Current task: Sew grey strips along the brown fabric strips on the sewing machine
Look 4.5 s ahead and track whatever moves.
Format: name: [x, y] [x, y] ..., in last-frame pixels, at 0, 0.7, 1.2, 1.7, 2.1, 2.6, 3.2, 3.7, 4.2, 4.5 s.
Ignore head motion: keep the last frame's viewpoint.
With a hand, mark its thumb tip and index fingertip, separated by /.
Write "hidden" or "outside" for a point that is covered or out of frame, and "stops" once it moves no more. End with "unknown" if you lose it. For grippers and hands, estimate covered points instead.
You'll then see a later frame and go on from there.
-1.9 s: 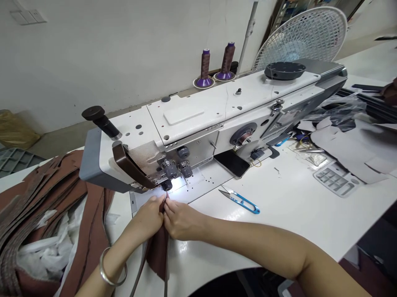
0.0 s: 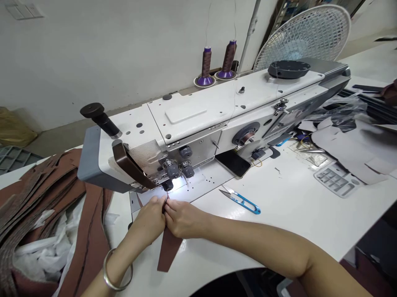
brown and grey fabric piece: [169, 246] [163, 234] [161, 226] [162, 203] [163, 200] [161, 194] [119, 157] [123, 163] [123, 159] [123, 158]
left hand: [156, 211]/[165, 196] [159, 202]/[167, 202] [159, 197]/[163, 196] [153, 200]/[163, 195] [155, 199]/[164, 193] [156, 198]/[162, 192] [157, 195]/[163, 195] [160, 194]/[162, 194] [156, 191]/[161, 194] [153, 192]/[160, 196]
right hand: [165, 217]/[169, 218] [163, 218]/[162, 212] [166, 212]/[162, 208] [166, 213]/[164, 212] [166, 212]/[163, 209] [165, 209]/[160, 203] [168, 211]/[158, 207] [165, 211]/[150, 209] [166, 214]/[153, 211] [166, 214]/[157, 210]

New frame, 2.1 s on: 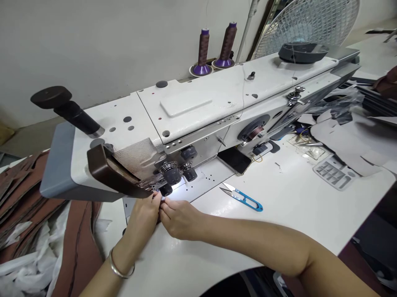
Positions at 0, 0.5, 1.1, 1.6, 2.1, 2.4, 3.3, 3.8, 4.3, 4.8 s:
brown and grey fabric piece: [160, 202] [157, 196] [108, 156] [113, 163] [113, 159] [113, 158] [114, 157] [116, 157] [110, 157] [125, 206]
left hand: [152, 201]/[161, 194] [152, 200]/[159, 193] [154, 196]/[160, 196] [156, 196]/[159, 195] [152, 192]/[157, 196] [148, 194]/[156, 198] [148, 192]/[157, 192] [153, 193]/[157, 193] [152, 191]/[155, 193] [138, 260]/[151, 262]
right hand: [164, 215]/[161, 212] [162, 213]/[156, 206] [166, 214]/[155, 210] [163, 214]/[146, 213] [164, 217]/[150, 216] [164, 217]/[155, 213] [165, 216]/[153, 215] [164, 214]/[151, 216] [164, 216]/[151, 218] [168, 222]/[157, 222]

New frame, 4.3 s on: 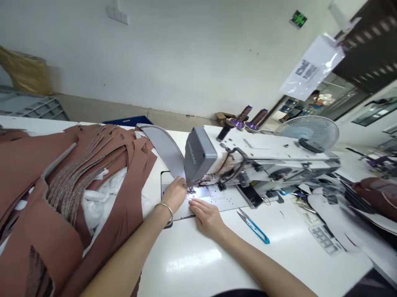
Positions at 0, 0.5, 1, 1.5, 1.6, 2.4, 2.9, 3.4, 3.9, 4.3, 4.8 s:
brown and grey fabric piece: [169, 150] [177, 189] [185, 201] [187, 203] [188, 203] [174, 178] [182, 188] [186, 189] [189, 191] stops
left hand: [187, 189]/[188, 192] [174, 237]/[180, 245] [196, 257]/[201, 268] [192, 263]/[201, 269] [192, 263]/[201, 266] [186, 215]/[192, 210] [188, 210]/[196, 205] [191, 206]/[197, 200] [192, 207]/[196, 203] [191, 203]/[195, 201] [190, 202]/[193, 197]
right hand: [198, 211]/[188, 208] [201, 217]/[193, 213] [204, 250]/[200, 245] [218, 295]/[208, 290] [217, 291]/[208, 280] [194, 222]/[190, 222] [198, 216]/[194, 215] [198, 212]/[194, 211] [200, 216]/[195, 217] [197, 211]/[192, 209] [197, 210]/[192, 208]

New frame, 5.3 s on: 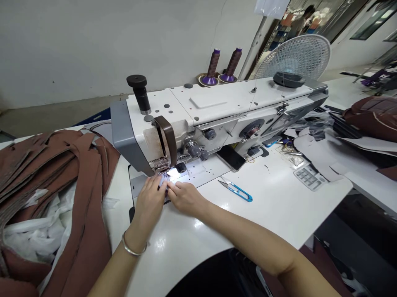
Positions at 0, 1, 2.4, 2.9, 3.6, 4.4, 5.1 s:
brown and grey fabric piece: [163, 179] [161, 178] [110, 131] [117, 144] [151, 187] [155, 185] [157, 185]
blue thread snips: [236, 191] [236, 191] [236, 191] [224, 180] [179, 196] [178, 193] [176, 191]
left hand: [162, 188]/[167, 183] [162, 183]/[164, 178] [163, 172]/[166, 170] [151, 188]/[160, 185] [164, 204]/[167, 199] [169, 204]/[171, 197] [171, 205]/[173, 198]
right hand: [172, 194]/[169, 193] [174, 193]/[168, 188] [176, 199]/[176, 195] [235, 189]/[226, 186] [175, 201]/[172, 197] [176, 198]/[174, 201] [176, 198]/[174, 201]

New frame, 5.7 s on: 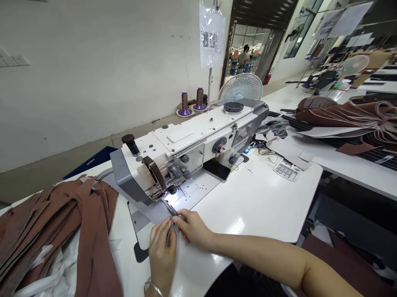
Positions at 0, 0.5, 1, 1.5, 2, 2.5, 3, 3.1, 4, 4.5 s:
brown and grey fabric piece: [155, 213] [154, 214] [155, 213] [154, 214] [151, 224] [151, 220] [154, 227] [154, 227] [152, 224] [150, 222]
blue thread snips: [175, 213] [171, 210] [172, 211] [172, 204] [179, 203] [177, 206] [176, 209] [176, 209] [167, 239] [163, 241]
left hand: [171, 229]/[173, 222] [171, 229]/[173, 222] [171, 229]/[174, 222] [168, 231]/[173, 225] [175, 248]/[175, 254] [158, 236]/[159, 243] [165, 240]/[159, 239] [165, 238]/[159, 240] [160, 233]/[156, 241] [153, 234]/[155, 245]
right hand: [174, 218]/[175, 224] [171, 216]/[174, 223] [172, 213]/[177, 224] [170, 209]/[171, 212] [184, 208]/[181, 199] [182, 211]/[179, 202] [179, 213]/[177, 203] [178, 214]/[176, 204] [175, 245]/[176, 242] [176, 249]/[173, 251]

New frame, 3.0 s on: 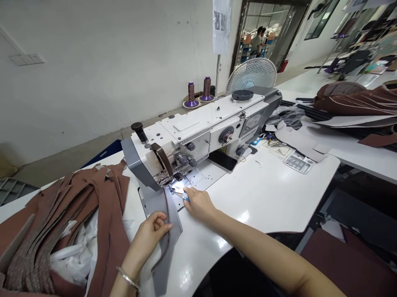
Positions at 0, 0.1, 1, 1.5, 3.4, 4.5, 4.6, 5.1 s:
blue thread snips: [182, 196] [182, 196] [174, 221] [170, 222] hidden [223, 179] stops
brown fabric strip: hidden hidden hidden hidden [98, 290] [98, 290] [98, 290] [98, 229]
left hand: [173, 222]/[167, 221] [173, 220]/[167, 222] [168, 215]/[164, 223] [162, 217]/[163, 226] unknown
right hand: [185, 200]/[183, 191] [185, 201]/[183, 192] [181, 226]/[183, 224] [182, 230]/[180, 232] unknown

